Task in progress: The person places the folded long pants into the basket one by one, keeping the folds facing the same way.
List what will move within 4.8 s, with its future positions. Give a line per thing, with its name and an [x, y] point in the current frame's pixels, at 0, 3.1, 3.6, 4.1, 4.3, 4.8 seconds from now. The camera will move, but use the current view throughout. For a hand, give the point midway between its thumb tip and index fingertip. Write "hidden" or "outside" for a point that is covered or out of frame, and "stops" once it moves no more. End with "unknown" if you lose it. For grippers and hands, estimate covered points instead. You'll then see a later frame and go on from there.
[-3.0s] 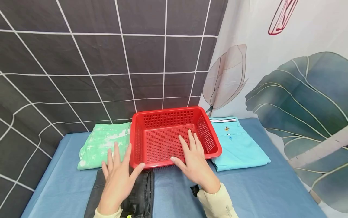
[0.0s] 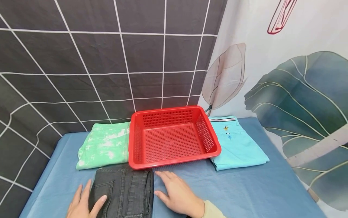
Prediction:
right hand: [157, 182] [145, 189] [145, 189] [144, 189] stops

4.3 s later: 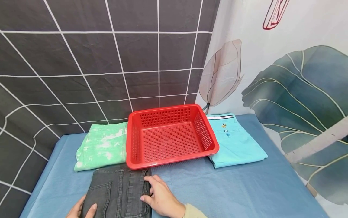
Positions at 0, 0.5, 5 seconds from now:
folded dark gray jeans: [117, 196] [117, 197] [96, 199]
right hand: [142, 190] [141, 191] [129, 194]

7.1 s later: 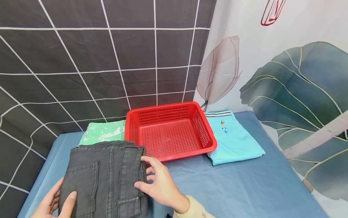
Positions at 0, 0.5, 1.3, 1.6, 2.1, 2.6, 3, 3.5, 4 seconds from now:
folded dark gray jeans: [105, 180] [110, 174] [118, 167] [123, 163] [129, 158] [133, 154] [135, 151] [137, 149] [139, 147]
left hand: [66, 185] [73, 180] [87, 171] [94, 167] [101, 162] [108, 157] [111, 154] [113, 151] [115, 149]
right hand: [138, 172] [142, 165] [150, 157] [153, 153] [159, 148] [163, 146] [164, 144] stops

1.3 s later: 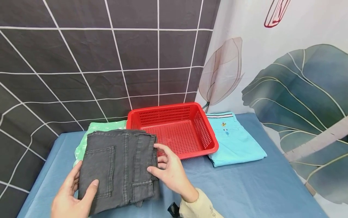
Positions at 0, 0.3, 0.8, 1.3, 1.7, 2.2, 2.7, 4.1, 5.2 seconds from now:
folded dark gray jeans: [120, 168] [124, 164] [130, 158] [135, 154] [137, 152] [139, 150] [140, 147] [149, 138] [153, 133]
left hand: [88, 171] [95, 168] [103, 163] [110, 158] [112, 155] [114, 152] [117, 149] [128, 142] [133, 136]
right hand: [151, 158] [155, 154] [160, 149] [164, 146] [166, 145] [166, 143] [167, 142] [174, 136] [177, 130]

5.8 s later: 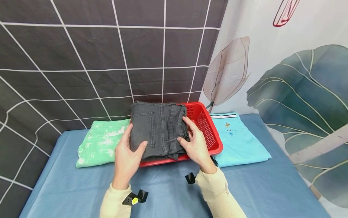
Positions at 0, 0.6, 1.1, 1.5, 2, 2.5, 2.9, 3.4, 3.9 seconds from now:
left hand: [140, 133] [144, 132] [144, 133] [144, 133] [144, 134] [145, 133] [145, 134] stops

